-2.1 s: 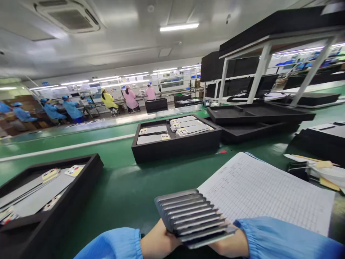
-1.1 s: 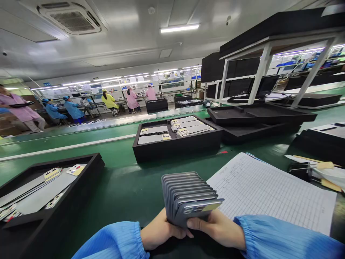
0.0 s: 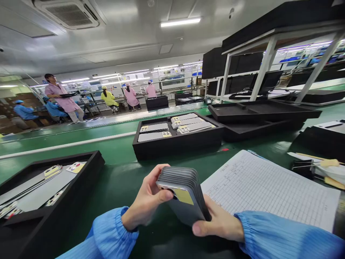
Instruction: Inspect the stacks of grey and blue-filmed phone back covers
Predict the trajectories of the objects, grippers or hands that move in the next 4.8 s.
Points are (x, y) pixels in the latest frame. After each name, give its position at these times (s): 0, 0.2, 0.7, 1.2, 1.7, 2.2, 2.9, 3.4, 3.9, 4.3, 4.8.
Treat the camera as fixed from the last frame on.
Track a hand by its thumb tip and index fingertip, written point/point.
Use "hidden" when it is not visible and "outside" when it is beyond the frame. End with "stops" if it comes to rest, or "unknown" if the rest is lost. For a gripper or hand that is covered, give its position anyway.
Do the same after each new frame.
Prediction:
stack of grey phone back covers: (184, 197) (190, 212) (191, 215) (190, 217) (189, 219) (191, 220) (191, 221) (191, 222) (191, 220) stops
left hand: (173, 192)/(172, 169) (170, 186)/(175, 169) (172, 189)/(179, 173) (170, 196)/(181, 179) (171, 198)/(182, 180) (173, 202)/(185, 182) (172, 210)/(186, 185) (172, 210)/(187, 185) (173, 204)/(186, 184) (171, 203)/(182, 184) (171, 200)/(181, 180)
right hand: (195, 233)/(175, 197) (214, 256)/(174, 218) (204, 251)/(175, 230) (198, 247)/(174, 242) (196, 238)/(173, 240) (205, 253)/(173, 242) (201, 253)/(173, 242) (200, 240)/(174, 241) (195, 228)/(179, 224) (194, 207)/(181, 221) (194, 209)/(180, 212)

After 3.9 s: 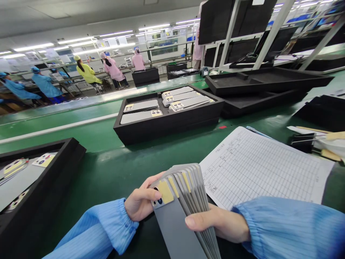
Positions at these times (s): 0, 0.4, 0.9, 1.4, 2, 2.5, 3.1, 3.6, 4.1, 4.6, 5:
stack of grey phone back covers: (184, 214) (185, 211) (185, 209) (185, 210) (188, 202) (189, 202) (189, 204) stops
left hand: (163, 197)/(179, 171) (161, 195)/(174, 171) (161, 191)/(173, 165) (165, 201)/(175, 170) (168, 191)/(170, 173) (167, 193)/(166, 183) (161, 189)/(161, 188) (164, 187)/(164, 176) (164, 190)/(169, 183) (162, 194)/(166, 188) (163, 188)/(165, 178)
right hand: (190, 228)/(170, 219) (188, 200)/(173, 214) (188, 202)/(172, 202) (195, 229)/(168, 211) (196, 236)/(170, 207) (205, 249)/(167, 210) (208, 230)/(169, 197) (203, 220)/(169, 189) (201, 219)/(174, 191) (206, 224)/(173, 195) (209, 230)/(176, 199)

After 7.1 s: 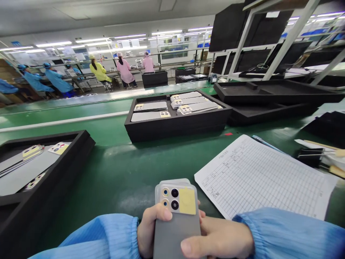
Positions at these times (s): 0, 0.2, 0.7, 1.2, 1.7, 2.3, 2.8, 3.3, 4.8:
stack of grey phone back covers: (177, 223) (173, 213) (184, 223) (183, 224) (170, 224) (179, 225) (181, 224) (180, 222) (183, 223)
second stack of grey phone back covers: hidden hidden hidden hidden (199, 212) (212, 219) (212, 224) (213, 226) (215, 210)
left hand: (167, 211)/(195, 200) (169, 197)/(185, 196) (174, 220)/(194, 201) (174, 218)/(189, 213) (178, 212)/(190, 205) (180, 212)/(194, 203) (170, 214)/(190, 201) (174, 215)/(190, 197) (177, 211)/(186, 187)
right hand: (186, 251)/(173, 256) (184, 199)/(199, 214) (186, 208)/(206, 206) (187, 203)/(205, 206) (199, 177)/(197, 184) (196, 184)/(185, 182) (187, 203)/(187, 202) (187, 208)/(186, 203) (198, 180)/(191, 176)

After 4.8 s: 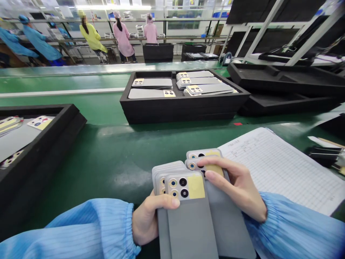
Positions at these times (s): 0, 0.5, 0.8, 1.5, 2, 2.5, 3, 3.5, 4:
stack of grey phone back covers: (184, 216) (173, 215) (180, 216) (183, 215) (184, 216) (185, 220) (185, 218) (172, 215) (183, 217)
second stack of grey phone back covers: (224, 207) (224, 211) (224, 190) (225, 214) (226, 218) (229, 223) (228, 223) (224, 214) (224, 182)
left hand: (179, 204)/(190, 178) (174, 199)/(189, 182) (173, 200)/(192, 186) (185, 198)/(187, 170) (189, 200)/(190, 170) (194, 214)/(196, 177) (188, 201)/(196, 176) (173, 196)/(190, 183) (179, 200)/(197, 187)
right hand: (205, 172)/(198, 167) (193, 179)/(194, 174) (224, 151)/(218, 147) (197, 180)/(199, 186) (190, 196)/(193, 185) (197, 180)/(209, 202) (190, 203)/(191, 194) (199, 182)/(193, 178) (225, 151)/(229, 124)

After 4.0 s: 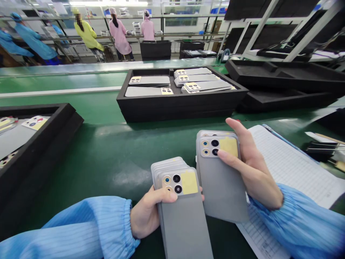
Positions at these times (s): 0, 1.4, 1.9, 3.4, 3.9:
second stack of grey phone back covers: (222, 178) (220, 181) (222, 195) (218, 188) (225, 184)
left hand: (177, 198)/(195, 185) (170, 196)/(188, 178) (183, 199)/(194, 181) (180, 191)/(184, 167) (175, 195)/(184, 181)
right hand: (223, 148)/(227, 121) (221, 148)/(218, 139) (207, 160)/(197, 162) (213, 156)/(208, 145) (222, 147)/(220, 129)

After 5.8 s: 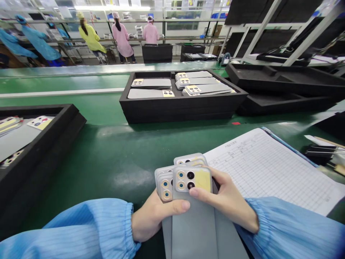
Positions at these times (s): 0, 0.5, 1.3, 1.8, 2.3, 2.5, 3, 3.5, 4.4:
stack of grey phone back covers: (178, 219) (182, 221) (187, 220) (182, 218) (181, 220) (174, 219) (181, 217) (177, 215) (177, 218)
second stack of grey phone back covers: (224, 216) (223, 181) (220, 192) (224, 209) (226, 212) (221, 210) (222, 180) (217, 191) (219, 200)
left hand: (192, 204)/(196, 177) (177, 199)/(195, 187) (187, 195)/(193, 178) (187, 194)/(190, 169) (182, 199)/(183, 166) (184, 192)/(183, 166) (178, 189)/(196, 187) (176, 189)/(191, 187) (180, 195)/(194, 193)
right hand: (190, 188)/(187, 177) (223, 150)/(218, 139) (208, 163)/(201, 155) (195, 188)/(195, 185) (194, 186)/(194, 182) (192, 192)/(187, 175) (215, 153)/(212, 150) (209, 168)/(205, 163) (210, 156)/(210, 177)

